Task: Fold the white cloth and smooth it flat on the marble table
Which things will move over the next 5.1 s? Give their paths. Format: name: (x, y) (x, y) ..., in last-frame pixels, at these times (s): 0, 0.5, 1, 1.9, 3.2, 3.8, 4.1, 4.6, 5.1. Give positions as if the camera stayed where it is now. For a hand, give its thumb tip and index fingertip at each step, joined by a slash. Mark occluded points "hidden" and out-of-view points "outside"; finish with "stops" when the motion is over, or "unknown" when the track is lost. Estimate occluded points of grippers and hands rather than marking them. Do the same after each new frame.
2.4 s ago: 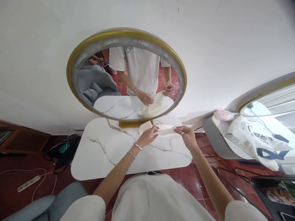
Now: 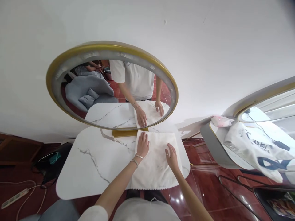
white cloth: (157, 160) (160, 150) (161, 144) (167, 153) (167, 150) (160, 147) (157, 147) (142, 157) (123, 158)
left hand: (148, 141)/(148, 134) (153, 133)/(150, 126) (151, 127)/(149, 129) (175, 139)/(175, 131) (172, 165)/(172, 152) (157, 145)/(156, 137) (151, 141)/(149, 133) (135, 150)/(133, 142) (114, 150)/(112, 142)
right hand: (166, 150)/(165, 144) (160, 140)/(161, 132) (159, 128)/(160, 123) (172, 149)/(175, 139) (173, 157)/(173, 147) (164, 156)/(164, 145) (163, 142)/(164, 136) (136, 145)/(137, 136) (115, 145)/(116, 136)

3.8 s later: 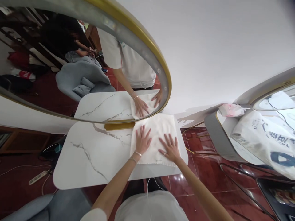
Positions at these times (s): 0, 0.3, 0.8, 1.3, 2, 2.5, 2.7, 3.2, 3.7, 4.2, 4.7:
white cloth: (156, 140) (153, 140) (136, 150) (116, 151) (95, 144) (96, 142) (96, 142) (82, 164) (91, 155) (83, 167) (138, 158)
left hand: (152, 139)/(151, 130) (146, 134)/(144, 126) (129, 143)/(126, 135) (107, 143)/(105, 136) (86, 135)/(88, 128) (94, 128)/(94, 122) (95, 126)/(95, 121) (77, 154)/(71, 145) (92, 142)/(92, 133) (75, 162)/(69, 155) (135, 150)/(134, 139)
right hand: (160, 149)/(160, 138) (159, 135)/(161, 128) (130, 139)/(131, 129) (108, 139)/(109, 129) (90, 128)/(95, 122) (98, 129)/(103, 122) (100, 127)/(104, 123) (78, 155)/(79, 144) (94, 144)/(98, 133) (76, 162)/(77, 150) (140, 149)/(142, 139)

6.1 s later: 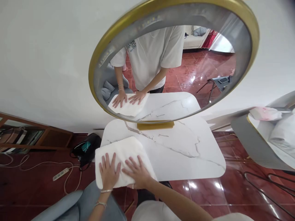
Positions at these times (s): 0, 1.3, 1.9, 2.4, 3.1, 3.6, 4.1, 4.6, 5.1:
white cloth: (124, 161) (186, 135) (196, 146) (175, 160) (172, 162) (172, 166) (161, 171) (180, 169) (219, 67)
left hand: (119, 162)/(115, 153) (182, 125)/(178, 118) (193, 135)/(192, 125) (166, 144)/(157, 136) (159, 146)/(161, 141) (153, 146)/(158, 150) (143, 147)/(144, 148) (149, 140)/(148, 140) (245, 10)/outside
right hand: (127, 188)/(122, 169) (189, 126)/(190, 119) (202, 143)/(205, 135) (181, 159)/(184, 148) (180, 156)/(180, 146) (165, 147)/(163, 144) (189, 152)/(200, 154) (217, 144)/(214, 140) (246, 72)/(282, 50)

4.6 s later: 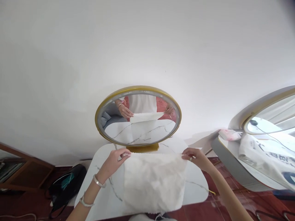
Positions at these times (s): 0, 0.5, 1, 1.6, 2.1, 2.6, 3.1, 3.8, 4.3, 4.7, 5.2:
white cloth: (154, 180) (161, 108) (160, 115) (140, 105) (146, 144) (148, 141) (156, 105) (159, 134) (170, 124) (150, 147) (140, 129)
left hand: (130, 153)/(130, 156) (157, 93)/(158, 85) (175, 101)/(172, 99) (128, 93)/(128, 88) (134, 145)/(141, 144) (136, 144)/(138, 135) (155, 98)/(158, 89) (152, 131)/(155, 131) (175, 122)/(180, 121) (139, 147)/(141, 148) (128, 126)/(131, 126)
right hand: (182, 156)/(182, 155) (178, 109)/(189, 101) (179, 113)/(179, 109) (151, 95)/(148, 88) (152, 145)/(146, 146) (155, 140)/(152, 144) (164, 112)/(161, 107) (166, 136)/(163, 136) unknown

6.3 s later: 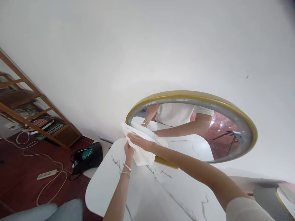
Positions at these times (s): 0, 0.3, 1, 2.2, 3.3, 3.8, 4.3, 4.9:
white cloth: (142, 145) (152, 161) (174, 99) (175, 124) (182, 174) (188, 179) (192, 182) (191, 185)
left hand: (133, 141)/(134, 140) (145, 154)/(145, 157) (152, 95)/(153, 91) (161, 118)/(161, 120) (170, 176)/(174, 167) (188, 184)/(191, 180) (204, 199)/(206, 199) (206, 203)/(204, 205)
right hand: (138, 140)/(132, 136) (151, 147)/(149, 146) (177, 104)/(173, 97) (186, 129)/(184, 128) (190, 190)/(187, 186) (201, 193)/(200, 189) (217, 205)/(215, 201) (211, 200)/(205, 199)

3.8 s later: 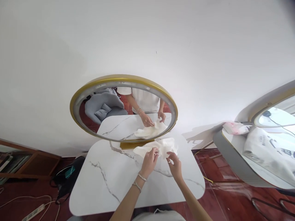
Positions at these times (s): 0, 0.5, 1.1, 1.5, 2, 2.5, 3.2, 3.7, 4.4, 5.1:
white cloth: (158, 151) (157, 152) (157, 154) (156, 154) (156, 154) (159, 155) (175, 181) (167, 178) (190, 188) (179, 200)
left hand: (157, 155)/(160, 151) (166, 160)/(168, 159) (168, 162)/(168, 164) (166, 161)/(167, 163) (169, 162)/(169, 164) (166, 165)/(165, 164) (135, 171)/(134, 173) (128, 188)/(124, 196) (156, 193)/(163, 187) (127, 185)/(125, 178)
right hand: (168, 157)/(167, 154) (174, 159)/(174, 157) (170, 158)/(169, 160) (168, 157)/(170, 158) (169, 159)/(170, 161) (176, 154)/(176, 156) (218, 166)/(218, 164) (227, 189)/(222, 187) (217, 167)/(216, 168) (253, 172)/(251, 169)

